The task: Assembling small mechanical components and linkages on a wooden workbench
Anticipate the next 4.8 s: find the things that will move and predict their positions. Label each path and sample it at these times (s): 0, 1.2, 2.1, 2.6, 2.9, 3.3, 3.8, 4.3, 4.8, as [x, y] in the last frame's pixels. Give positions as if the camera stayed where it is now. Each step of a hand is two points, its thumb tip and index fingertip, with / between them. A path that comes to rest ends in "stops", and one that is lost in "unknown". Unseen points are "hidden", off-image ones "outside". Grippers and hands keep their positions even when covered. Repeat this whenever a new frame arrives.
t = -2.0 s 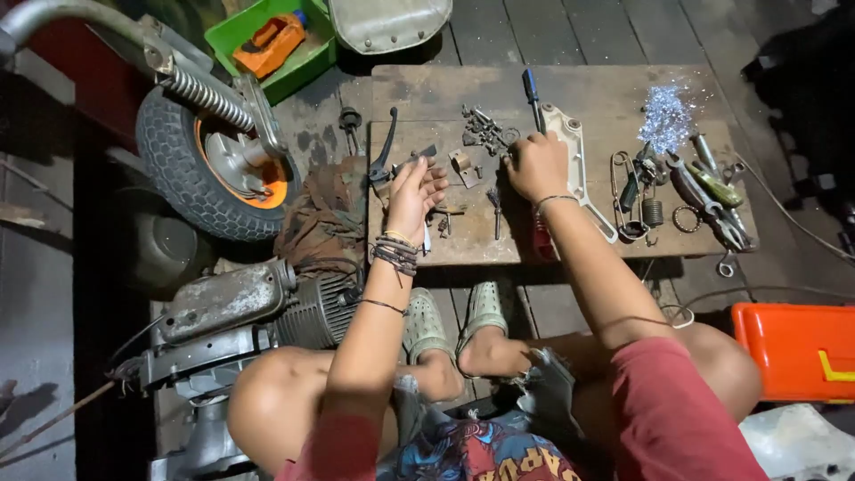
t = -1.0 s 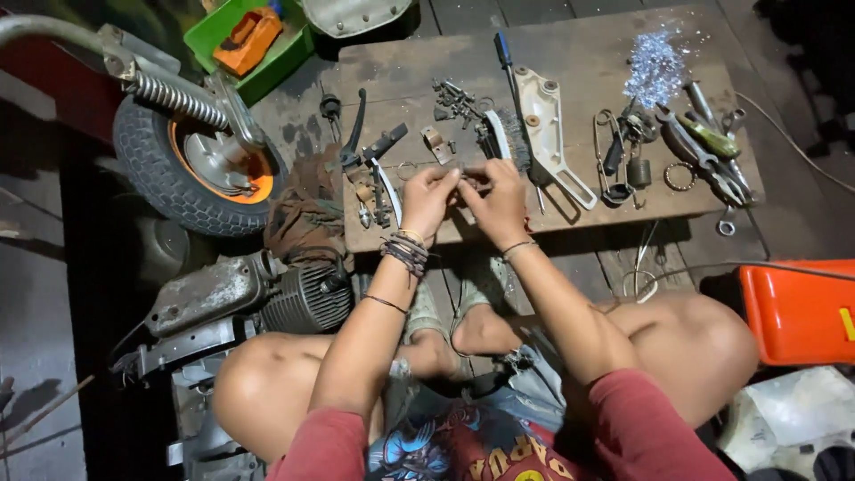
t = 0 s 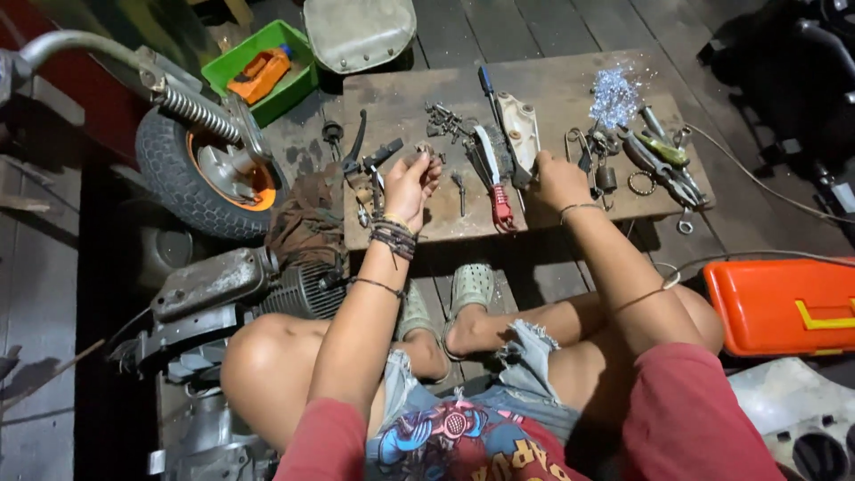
silver metal mounting bracket: [524, 140] [560, 146] [538, 149] stops
small dark wire brush: [460, 191] [460, 191] [454, 193] [447, 200] [486, 199] [500, 203] [489, 202] [465, 211] [491, 208]
small thin metal bolt: [430, 155] [487, 142] [412, 206] [428, 205] [425, 201] [458, 200] [462, 198] [448, 209] [448, 205]
left hand: [424, 153]/[423, 158] [480, 152]/[483, 150] [415, 215]/[406, 212] [431, 210]/[424, 207] [427, 207]/[424, 202] [454, 204]/[453, 208] [460, 202]/[456, 198] [447, 213]/[441, 207] [447, 216]/[449, 213]
right hand: [536, 188]/[544, 168] [541, 182]/[539, 167] [451, 225]/[453, 217] [457, 210]/[456, 204] [490, 209]/[487, 198] [504, 209]/[503, 199] [497, 204]/[495, 199] [471, 216]/[472, 209] [492, 212]/[495, 207]

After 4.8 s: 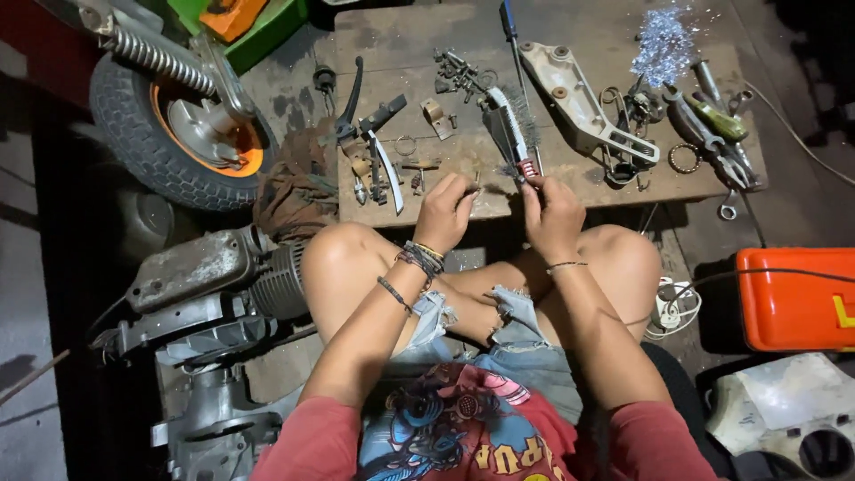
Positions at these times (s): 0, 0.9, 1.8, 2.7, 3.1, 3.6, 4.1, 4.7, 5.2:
small dark wire brush: [520, 178] [508, 185] [531, 173] [515, 185] [520, 183] [513, 189] [516, 194] [511, 191] [508, 196]
right hand: [525, 189]/[529, 183] [514, 185]/[517, 178] [525, 183]/[528, 178] [516, 192]/[519, 183] [522, 185]/[525, 178] [512, 196]/[513, 187] [520, 193]/[524, 184] [517, 196]/[518, 188] [512, 201]/[514, 194]

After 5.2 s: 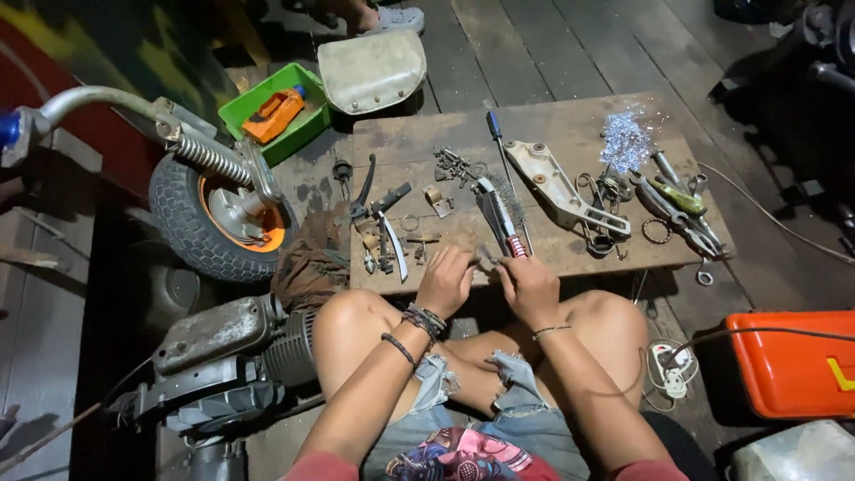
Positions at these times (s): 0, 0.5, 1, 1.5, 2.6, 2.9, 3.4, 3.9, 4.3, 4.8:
small dark wire brush: [490, 262] [501, 252] [492, 258] [492, 256] [492, 253] [489, 257] [505, 249] [490, 262] stops

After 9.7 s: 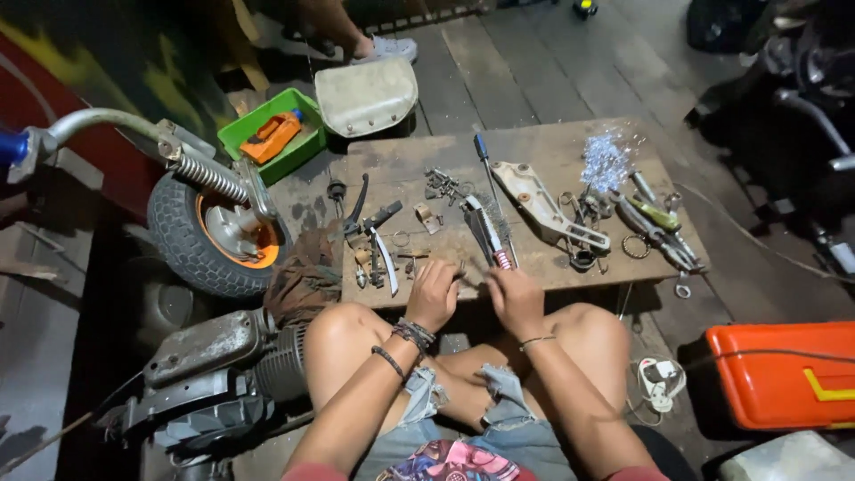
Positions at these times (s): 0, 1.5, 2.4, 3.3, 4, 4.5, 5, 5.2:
small dark wire brush: [484, 269] [498, 265] [469, 270] [468, 261] [474, 274] [477, 266] [481, 269] [474, 272]
small thin metal bolt: [460, 266] [430, 251] [459, 269] [446, 254] stops
left hand: [459, 278]/[459, 272] [434, 255]/[427, 251] [458, 274]/[457, 272] [437, 258]/[444, 275] [440, 255]/[445, 275] [432, 253]/[437, 276] [437, 256]/[441, 276] [442, 258]/[446, 280]
right hand: [487, 280]/[488, 273] [500, 269]/[494, 268] [471, 264]/[472, 266] [475, 271]/[467, 286] [478, 279]/[478, 282] [485, 277]/[482, 281] [486, 279]/[483, 283] [479, 283]/[488, 293]

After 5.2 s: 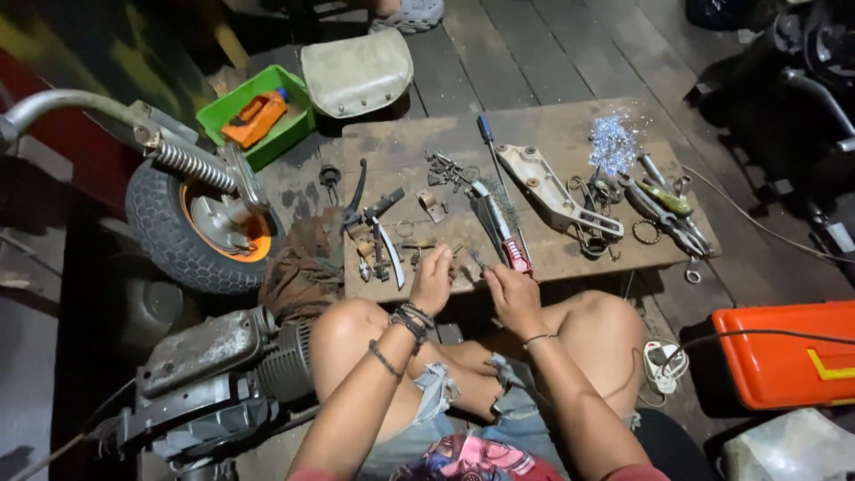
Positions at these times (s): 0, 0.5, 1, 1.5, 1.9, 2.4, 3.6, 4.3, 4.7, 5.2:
right hand: [487, 275]/[495, 284] [485, 278]/[493, 288] [486, 277]/[489, 283] [482, 276]/[485, 282] [484, 275]/[486, 287] [484, 276]/[485, 292] [492, 270]/[483, 280] [488, 266]/[483, 278] [483, 261]/[486, 284] [480, 258]/[486, 285]

